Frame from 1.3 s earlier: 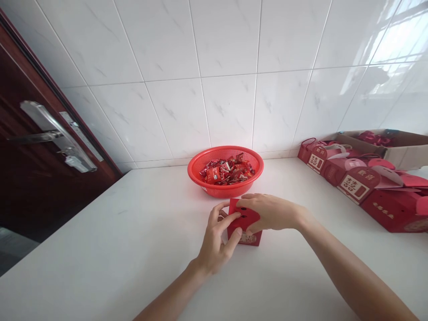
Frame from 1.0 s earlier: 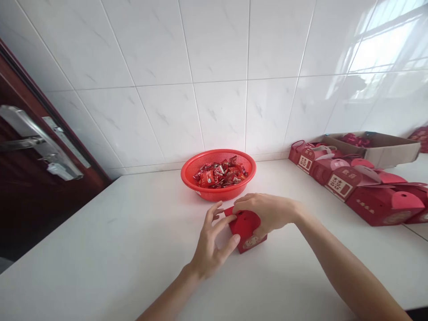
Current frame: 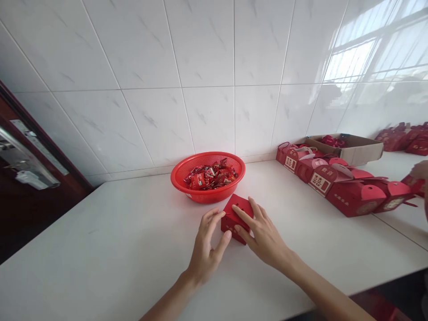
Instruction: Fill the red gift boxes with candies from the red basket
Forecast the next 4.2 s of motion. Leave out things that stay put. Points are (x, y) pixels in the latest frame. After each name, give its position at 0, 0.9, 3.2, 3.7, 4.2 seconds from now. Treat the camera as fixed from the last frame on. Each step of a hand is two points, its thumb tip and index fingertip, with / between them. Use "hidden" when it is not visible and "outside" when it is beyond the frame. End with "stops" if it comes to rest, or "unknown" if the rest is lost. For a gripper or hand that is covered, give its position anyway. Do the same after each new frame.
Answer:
small red gift box: (237, 218) (293, 175) (295, 171) stops
right hand: (238, 225)/(232, 207) (291, 173)/(300, 166) unknown

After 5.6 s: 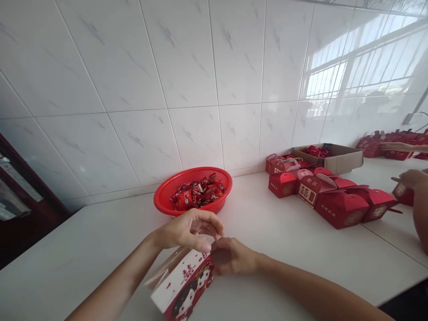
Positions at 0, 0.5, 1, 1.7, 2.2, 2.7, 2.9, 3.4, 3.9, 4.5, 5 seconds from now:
red and white gift box with cartoon couple: (183, 284) (184, 277) (188, 256) (174, 241) stops
left hand: (209, 255)/(221, 235) (181, 250)/(190, 233) (189, 218)/(189, 217) (168, 194)/(177, 196) unknown
right hand: (211, 283)/(203, 259) (205, 308)/(194, 246) (199, 279)/(200, 241) (202, 279)/(204, 235) (205, 269)/(204, 238) (205, 271)/(204, 242) (205, 272)/(203, 243) (207, 271)/(203, 246) (207, 272)/(203, 250) (216, 223)/(213, 219) (206, 173)/(211, 175)

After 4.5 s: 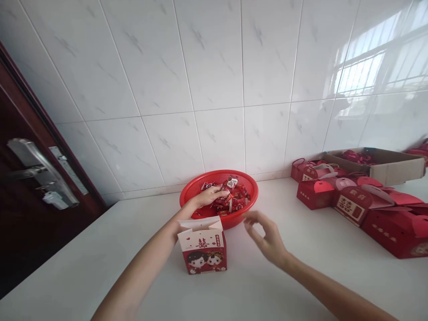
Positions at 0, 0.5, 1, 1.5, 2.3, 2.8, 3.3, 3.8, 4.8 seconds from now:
handful of red wrapped candies: (231, 185) (235, 179) (244, 181) (240, 184) (240, 185) (241, 184) (240, 184) (233, 184) (241, 183)
left hand: (230, 193)/(229, 196) (228, 188)/(227, 193) (223, 181)/(225, 189) (223, 189)/(224, 179) (218, 193)/(218, 189) (219, 194)/(220, 191) (225, 202)/(224, 199) (227, 187)/(227, 186) (222, 186)/(225, 185)
right hand: (246, 233)/(241, 227) (232, 176)/(237, 179) (243, 175)/(245, 175) (239, 178)/(239, 176) (239, 178)/(237, 179) (239, 178)/(239, 179) (238, 178)/(238, 179) (226, 184)/(230, 182) (240, 178)/(243, 178)

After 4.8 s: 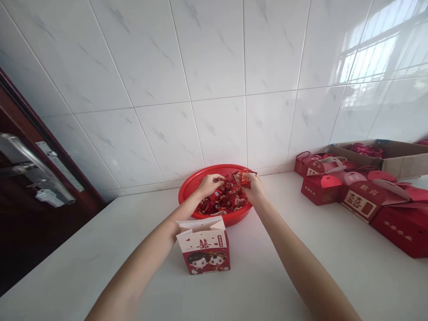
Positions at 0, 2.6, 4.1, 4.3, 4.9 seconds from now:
left hand: (223, 182)/(226, 181) (228, 186)/(233, 183) (237, 208)/(235, 208) (237, 201)/(230, 200) (233, 191)/(230, 191)

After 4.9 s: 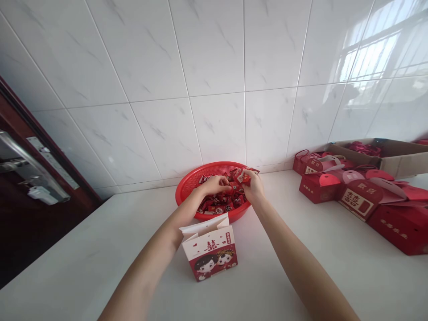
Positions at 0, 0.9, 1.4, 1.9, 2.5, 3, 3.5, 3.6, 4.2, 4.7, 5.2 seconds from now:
red and white gift box with cartoon couple: (210, 250) (210, 250) (210, 250) (210, 250) (210, 250) (210, 250) (210, 250) (210, 250) (210, 250) (210, 250) (219, 248)
handful of red wrapped candies: (242, 177) (242, 177) (242, 177) (236, 178) (237, 176) (240, 175) (226, 180) (223, 186) (226, 194) (229, 194) (225, 200)
left hand: (231, 188)/(228, 189) (232, 207)/(226, 205) (232, 179)/(227, 182) (230, 173)/(222, 180) (232, 171)/(223, 176) (233, 170)/(223, 179) (217, 178)/(217, 180) (216, 183)/(217, 182) (206, 200)/(203, 209) (201, 219)/(200, 225) (211, 234)/(213, 215)
right hand: (243, 170)/(247, 170) (243, 170)/(246, 170) (243, 170)/(246, 170) (235, 172)/(239, 173) (231, 174)/(237, 171) (233, 173)/(238, 167) (219, 173)/(223, 178) (214, 185)/(218, 185) (211, 206)/(219, 203) (221, 198)/(224, 199) (218, 206)/(221, 204)

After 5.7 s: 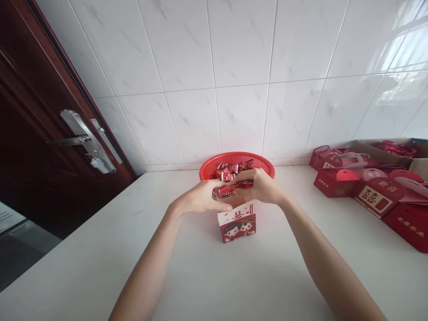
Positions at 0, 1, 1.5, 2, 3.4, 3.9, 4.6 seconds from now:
red and white gift box with cartoon couple: (237, 219) (237, 219) (238, 218) (238, 220) (241, 207) (240, 215) (240, 215)
handful of red wrapped candies: (235, 188) (240, 177) (244, 173) (238, 191) hidden hidden hidden
left hand: (233, 209)/(236, 187) (235, 207)/(235, 193) (236, 208)/(237, 194) (235, 208)/(237, 193) (233, 189)/(234, 182) (225, 172)/(224, 167) (229, 172)/(229, 171)
right hand: (236, 191)/(228, 191) (233, 167)/(230, 169) (243, 156)/(242, 164) (230, 194)/(229, 198) (214, 209)/(207, 213) (201, 220)/(194, 227) (217, 195)/(212, 200)

